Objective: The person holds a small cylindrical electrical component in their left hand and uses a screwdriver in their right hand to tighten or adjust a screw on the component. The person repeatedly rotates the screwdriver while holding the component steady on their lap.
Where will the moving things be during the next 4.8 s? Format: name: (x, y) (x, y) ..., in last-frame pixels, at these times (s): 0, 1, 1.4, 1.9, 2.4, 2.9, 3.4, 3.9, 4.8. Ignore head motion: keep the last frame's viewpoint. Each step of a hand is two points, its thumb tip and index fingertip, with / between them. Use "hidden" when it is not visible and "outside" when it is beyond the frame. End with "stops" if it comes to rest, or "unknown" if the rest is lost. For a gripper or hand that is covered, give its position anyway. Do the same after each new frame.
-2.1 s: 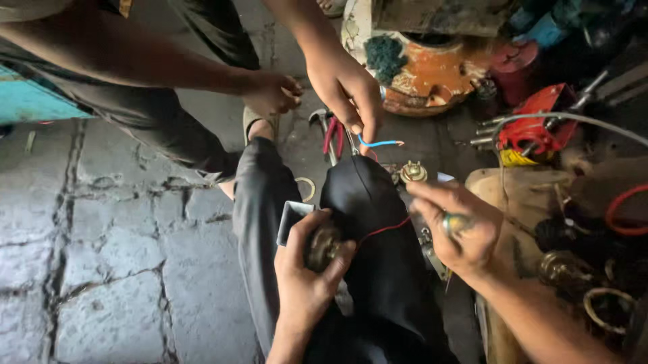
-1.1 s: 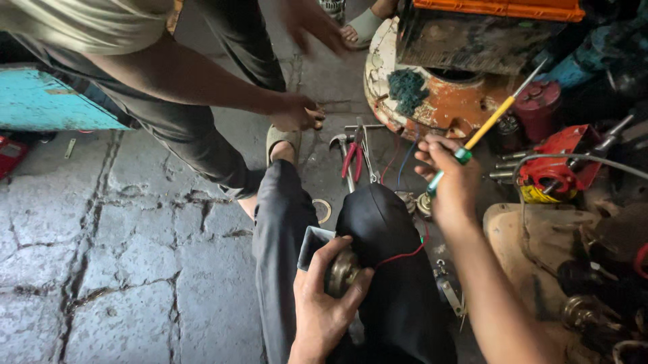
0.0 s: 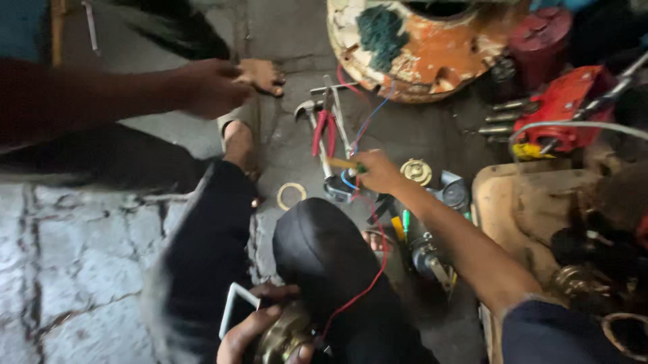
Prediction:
brass and black vehicle horn: (279, 332) (276, 336) (276, 334) (274, 329) (286, 318) (286, 322) (287, 322) (285, 326) (272, 328)
yellow screwdriver with green handle: (346, 165) (352, 194) (357, 196) (369, 163) outside outside outside outside (417, 315)
red wire: (381, 271) (382, 270) (383, 270) (378, 276) (356, 292) (356, 301) (358, 301) (358, 304) (355, 311)
left hand: (311, 337)/(272, 311) (318, 339)/(284, 315) (314, 337)/(282, 310) (314, 341)/(280, 307) (256, 301)/(263, 262) (261, 302)/(267, 266) (262, 303)/(268, 266) (261, 307)/(265, 269) (325, 342)/(247, 279)
right hand: (352, 171)/(346, 162) (364, 187)/(350, 191) (366, 191)/(354, 194) (353, 170)/(347, 160) (430, 310)/(443, 287) (365, 328)/(358, 315) (361, 325)/(355, 313) (358, 333)/(364, 320) (474, 363)/(461, 308)

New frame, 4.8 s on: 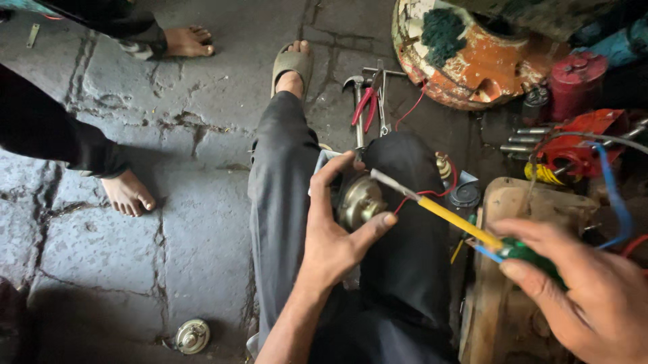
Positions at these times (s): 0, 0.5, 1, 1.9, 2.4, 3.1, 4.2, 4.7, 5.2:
yellow screwdriver with green handle: (466, 225) (464, 242) (467, 244) (465, 245) (464, 250) (470, 249) (464, 244) (461, 244) (469, 248)
blue wire: (618, 202) (601, 151) (594, 137) (590, 139) (584, 168) (575, 203) (511, 277) (534, 245) (557, 215)
red wire: (433, 193) (433, 195) (436, 197) (436, 195) (435, 195) (435, 200) stops
left hand: (397, 218)/(346, 156) (394, 213)/(321, 149) (392, 212)/(328, 152) (386, 209)/(333, 154) (382, 210)/(344, 159) (383, 211)/(334, 154) stops
right hand: (510, 263)/(508, 221) (524, 289)/(511, 268) (517, 293)/(514, 268) (525, 289)/(521, 266) (510, 287)/(507, 257) (524, 275)/(492, 248) (511, 281)/(491, 237) (507, 282)/(486, 251) (507, 286)/(500, 253)

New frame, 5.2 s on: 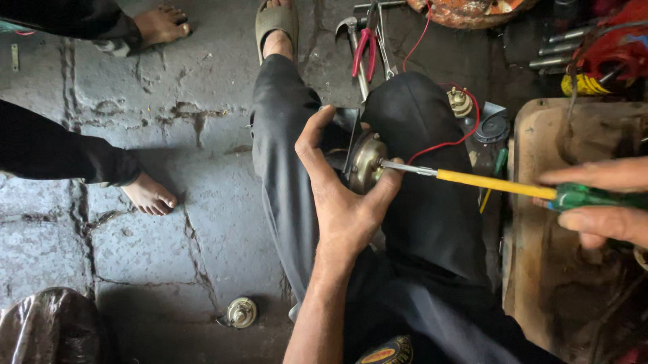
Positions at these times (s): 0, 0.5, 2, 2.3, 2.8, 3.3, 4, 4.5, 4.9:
brass and black vehicle horn: (358, 158) (359, 158) (365, 161) (371, 155) (379, 150) (382, 150) (381, 149) (391, 146) (391, 145)
yellow screwdriver with green handle: (501, 186) (497, 192) (415, 131) (426, 121) (431, 123) (413, 119) (428, 107) (509, 75) (481, 94)
blue wire: (609, 129) (636, 87) (484, 81) (507, 86) (516, 87) (513, 85) (504, 83) (495, 82) (509, 81)
red wire: (458, 142) (461, 141) (464, 137) (472, 133) (471, 132) (455, 132) (442, 143) (444, 146) (455, 136)
left hand: (393, 167)/(329, 111) (396, 163)/(330, 110) (396, 162)/(330, 110) (399, 153)/(331, 103) (401, 149)/(344, 98) (405, 150)/(350, 97) (394, 147)/(330, 103) (410, 155)/(320, 85) (405, 145)/(331, 72)
right hand: (550, 220)/(539, 185) (555, 228)/(533, 187) (436, 181)/(434, 168) (438, 176)/(437, 161) (449, 177)/(453, 165) (444, 174)/(448, 165) (452, 168)/(453, 161) (469, 161)/(475, 142) (460, 160)/(457, 149)

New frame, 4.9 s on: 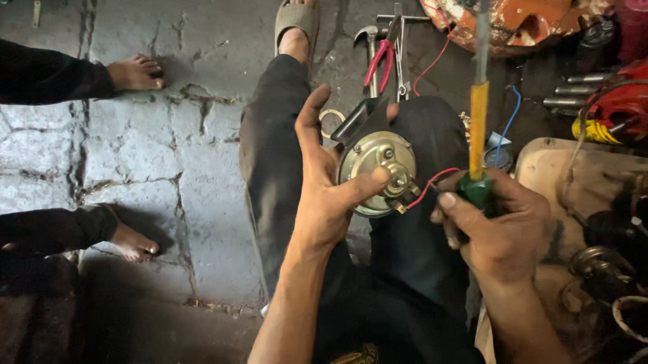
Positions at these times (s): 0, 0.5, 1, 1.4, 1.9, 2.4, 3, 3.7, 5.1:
brass and black vehicle horn: (376, 170) (375, 164) (374, 159) (359, 157) (355, 152) (356, 155) (348, 171) (348, 165) (365, 168)
yellow screwdriver with green handle: (478, 131) (454, 140) (437, 140) (490, 204) (482, 209) (480, 221) (461, 242) (468, 225) (394, 139)
blue wire: (508, 123) (510, 124) (511, 135) (622, 154) (599, 180) (561, 184) (560, 188) hidden (507, 116)
red wire: (441, 173) (444, 169) (464, 171) (458, 174) (454, 175) (456, 175) (457, 174) (464, 177) (438, 162)
left hand: (387, 174)/(328, 86) (385, 166)/(319, 86) (378, 156)/(314, 86) (353, 151)/(308, 95) (350, 148)/(316, 100) (353, 149)/(351, 114) (337, 184)/(340, 128) (338, 170)/(335, 122) (328, 136)/(374, 117)
right hand: (448, 194)/(446, 183) (436, 201)/(436, 190) (432, 202)/(433, 187) (544, 278)/(533, 248) (549, 260)/(544, 248) (556, 248)/(537, 273) (524, 258)/(506, 303) (521, 272)/(525, 243) (435, 197)/(443, 190)

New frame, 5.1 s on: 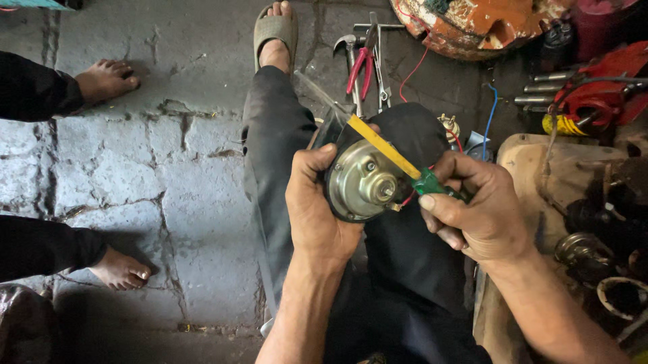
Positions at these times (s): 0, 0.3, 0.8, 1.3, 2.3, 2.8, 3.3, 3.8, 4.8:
brass and black vehicle horn: (361, 178) (361, 178) (362, 178) (362, 177) (386, 221) (408, 210) (377, 205) (318, 237) hidden
yellow screwdriver with green handle: (385, 148) (384, 152) (386, 148) (423, 119) (382, 42) (417, 60) (565, 123) (454, 204) (425, 36)
blue wire: (489, 121) (493, 125) (490, 127) (485, 117) (489, 73) (494, 88) (442, 115) (393, 121) (382, 90)
red wire: (430, 168) (428, 168) (427, 166) (422, 176) (481, 156) (483, 71) (463, 210) (434, 203) (412, 122)
black disc horn with metal bracket: hidden hidden hidden hidden (473, 209) (473, 209) (473, 209) (473, 209) (365, 31)
left hand: (323, 149)/(366, 128) (324, 149)/(368, 128) (322, 148)/(365, 127) (320, 147)/(364, 128) (398, 234)/(397, 193) (424, 229)/(413, 177) (363, 198)/(377, 162) (265, 235)/(306, 199) (271, 206)/(340, 185)
right hand: (429, 200)/(436, 193) (426, 204)/(433, 199) (427, 201)/(437, 195) (456, 184)/(451, 178) (402, 136)/(391, 120) (419, 138)/(421, 120) (509, 163)/(521, 151) (444, 214)/(461, 216) (395, 62)/(398, 73)

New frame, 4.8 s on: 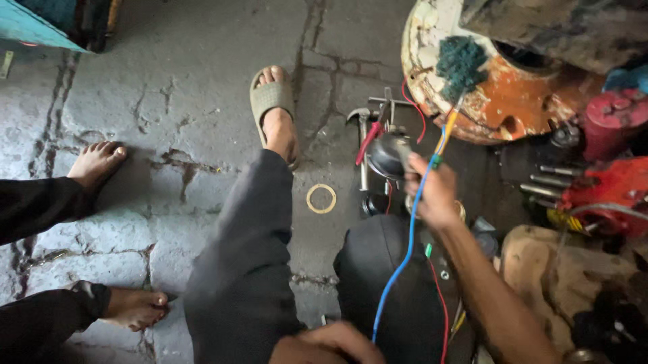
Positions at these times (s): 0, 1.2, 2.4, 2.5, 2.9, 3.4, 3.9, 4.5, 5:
brass and black vehicle horn: hidden outside outside outside (381, 337) stops
yellow screwdriver with green handle: (446, 136) (472, 249) outside outside outside outside outside outside outside
blue wire: (409, 248) (451, 297) (561, 352) outside (528, 338) (525, 329) (527, 337) (523, 336) (523, 332)
red wire: (442, 298) outside outside outside outside outside outside stops
black disc horn with metal bracket: (391, 158) (332, 142) (332, 142) (332, 142) (332, 142) (332, 142) hidden hidden hidden
left hand: outside (330, 346)/(372, 291) (370, 341)/(415, 337) (356, 315)/(404, 319) (346, 289)/(383, 290) (350, 288)/(391, 292) (353, 289)/(392, 292) (356, 288)/(394, 293) (358, 292)/(394, 293)
right hand: (412, 156)/(414, 166) (461, 259)/(449, 260) outside outside outside outside/(447, 363) outside outside outside/(449, 362)

